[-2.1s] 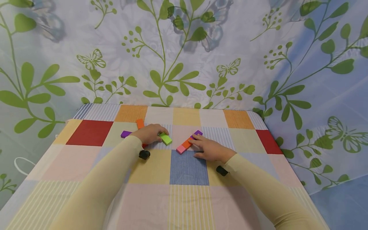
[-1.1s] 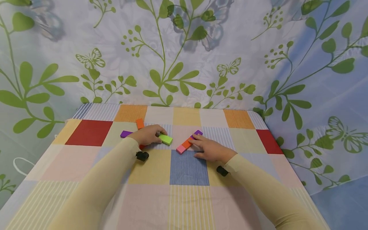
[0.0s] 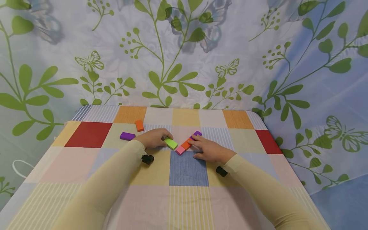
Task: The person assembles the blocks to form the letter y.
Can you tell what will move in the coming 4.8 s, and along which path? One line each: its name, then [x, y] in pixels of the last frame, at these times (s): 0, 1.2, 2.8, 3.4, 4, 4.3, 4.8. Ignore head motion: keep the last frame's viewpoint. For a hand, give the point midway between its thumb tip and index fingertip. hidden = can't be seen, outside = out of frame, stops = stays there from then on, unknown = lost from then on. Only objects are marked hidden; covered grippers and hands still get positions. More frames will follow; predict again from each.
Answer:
left hand: [172, 143] [175, 142] [175, 142] [175, 142] [174, 140] [167, 135] [151, 127]

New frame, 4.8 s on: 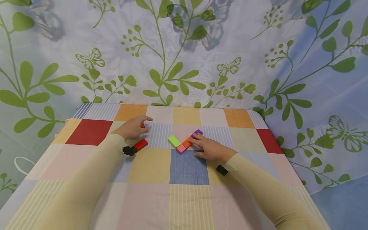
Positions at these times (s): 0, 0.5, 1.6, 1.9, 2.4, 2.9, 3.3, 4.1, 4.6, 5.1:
orange block: [140, 123] [140, 123] [141, 123] [140, 124] [140, 124] [141, 124] [140, 125] [142, 124] [150, 126] [156, 128]
left hand: [152, 126] [143, 123] [142, 124] [141, 124] [142, 124] [143, 124] [143, 125] [146, 125] [153, 127] [158, 129]

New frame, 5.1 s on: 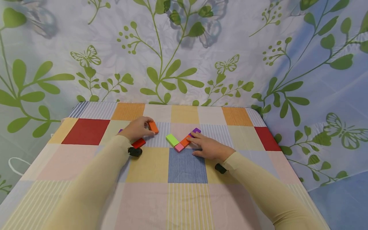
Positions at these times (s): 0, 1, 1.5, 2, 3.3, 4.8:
orange block: [154, 127] [157, 130] [159, 130] [160, 130] [163, 131] [164, 131]
left hand: [156, 128] [160, 130] [161, 130] [162, 130] [165, 130] [166, 131]

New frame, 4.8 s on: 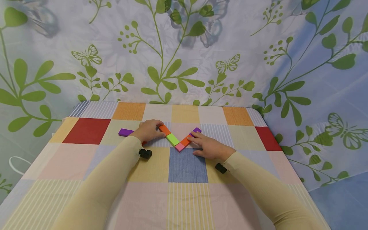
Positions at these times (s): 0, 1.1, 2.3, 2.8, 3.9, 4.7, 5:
left hand: [167, 130] [158, 130] [144, 143] stops

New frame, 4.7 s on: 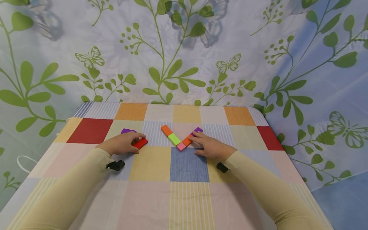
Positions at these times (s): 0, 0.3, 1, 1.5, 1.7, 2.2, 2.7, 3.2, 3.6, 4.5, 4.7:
red block: [140, 143] [141, 144] [147, 147] [155, 151] [158, 153] [165, 155] [169, 155] [170, 155] [172, 155] stops
left hand: [145, 145] [145, 145] [152, 148] [160, 152] [163, 155] [170, 157] [174, 158] stops

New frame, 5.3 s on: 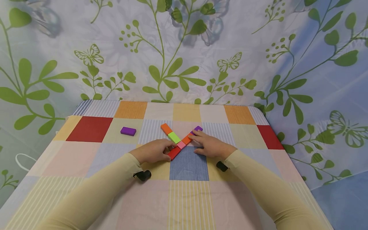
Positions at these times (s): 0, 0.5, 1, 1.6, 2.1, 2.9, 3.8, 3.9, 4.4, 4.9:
left hand: [176, 155] [176, 154] [160, 143] [138, 132] [134, 132] [134, 134] [133, 136] stops

